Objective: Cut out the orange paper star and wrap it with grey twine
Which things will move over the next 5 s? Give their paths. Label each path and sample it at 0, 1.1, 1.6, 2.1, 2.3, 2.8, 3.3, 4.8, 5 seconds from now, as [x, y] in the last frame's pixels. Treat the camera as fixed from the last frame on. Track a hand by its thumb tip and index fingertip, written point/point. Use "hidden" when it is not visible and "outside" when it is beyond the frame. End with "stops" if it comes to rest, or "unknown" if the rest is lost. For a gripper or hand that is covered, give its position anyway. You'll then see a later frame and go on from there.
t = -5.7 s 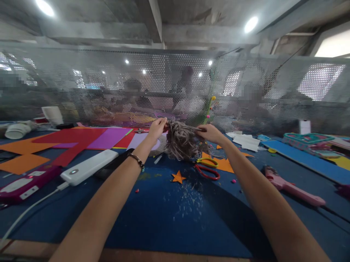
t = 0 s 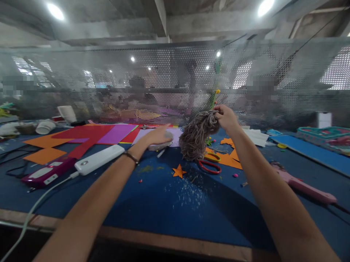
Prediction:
grey twine bundle: [197, 135] [198, 134] [204, 133] [204, 127] [207, 123] [200, 123] [190, 131] [196, 135] [192, 132]
left hand: [175, 140]/[175, 127] [198, 122]/[201, 120] [199, 134]/[199, 129] [186, 135]/[184, 131] [184, 132]/[181, 129] [178, 131]/[175, 129] [182, 113]/[182, 114] [179, 115]/[178, 113] [175, 113]/[173, 112]
right hand: [212, 114]/[210, 113] [197, 121]/[199, 119] [218, 118]/[219, 117] [233, 106]/[231, 104] [235, 102]/[233, 99] [224, 103]/[220, 97] unknown

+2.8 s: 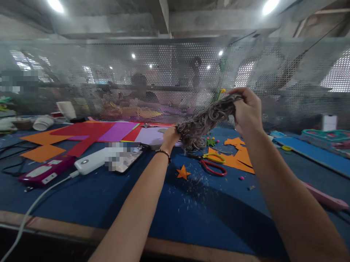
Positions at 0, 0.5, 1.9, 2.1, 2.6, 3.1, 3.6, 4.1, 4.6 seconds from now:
grey twine bundle: [206, 124] [195, 131] [201, 136] [196, 133] [195, 142] [210, 129] [235, 114] [229, 115] [218, 116]
left hand: [181, 131]/[178, 129] [187, 113]/[186, 113] [183, 115]/[182, 113] [179, 113]/[177, 111] [192, 120]/[198, 115] [195, 136]/[196, 121] [180, 126]/[179, 126] [158, 112]/[166, 111] [154, 97]/[160, 90]

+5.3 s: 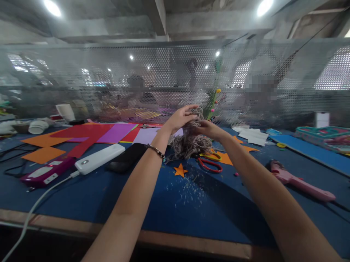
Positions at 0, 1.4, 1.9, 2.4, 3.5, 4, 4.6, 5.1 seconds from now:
grey twine bundle: [190, 138] [208, 139] hidden hidden [194, 142] [212, 127] [213, 132] [211, 135]
length of grey twine: hidden [176, 112] [165, 109] [168, 109] [168, 124] [147, 118] [152, 119] [175, 130]
red and yellow scissors: [209, 161] [209, 161] [209, 161] [209, 161] [209, 161] [209, 161] [209, 161] [213, 152]
left hand: [195, 117]/[199, 108] [153, 98]/[159, 97] [120, 102]/[117, 95] [130, 87]/[132, 77] [153, 114]/[153, 119] [109, 113]/[106, 115] [117, 91]/[124, 91] [162, 100]/[173, 103]
right hand: [189, 130]/[190, 130] [235, 111]/[234, 112] unknown

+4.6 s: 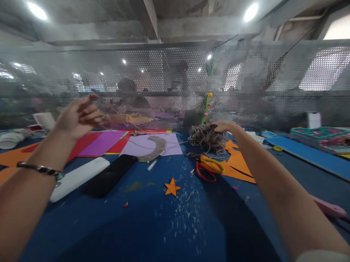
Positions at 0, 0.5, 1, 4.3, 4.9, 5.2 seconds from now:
length of grey twine: [137, 130] [162, 143] [139, 146] hidden hidden hidden
red and yellow scissors: [207, 166] [205, 168] [235, 168] hidden [226, 174] [225, 184]
left hand: [91, 100]/[98, 99] [144, 109]/[158, 112] [132, 104]/[141, 109] unknown
right hand: [207, 120]/[206, 118] [204, 170]/[205, 167] [218, 172]/[233, 173] unknown

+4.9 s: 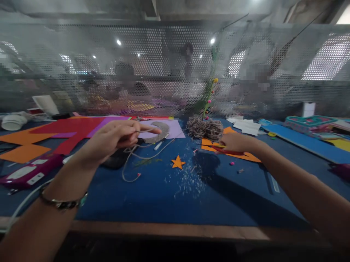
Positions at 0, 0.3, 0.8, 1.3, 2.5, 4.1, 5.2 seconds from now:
orange paper star: [178, 163] [178, 163] [178, 163] [178, 163] [178, 162] [189, 197] [186, 190]
length of grey twine: hidden hidden [155, 131] [170, 124] [196, 148] [192, 154] [192, 154]
red and yellow scissors: [225, 149] [224, 157] stops
pink hot glue gun: [284, 166] [284, 166] [284, 166] [284, 166] [284, 166] [244, 159] [228, 179]
right hand: [216, 151]/[229, 148] [186, 152]/[179, 145] [157, 149]/[160, 144] [183, 137]/[180, 138] [207, 145]/[208, 151] [234, 168]/[245, 181] [218, 185]/[227, 201]

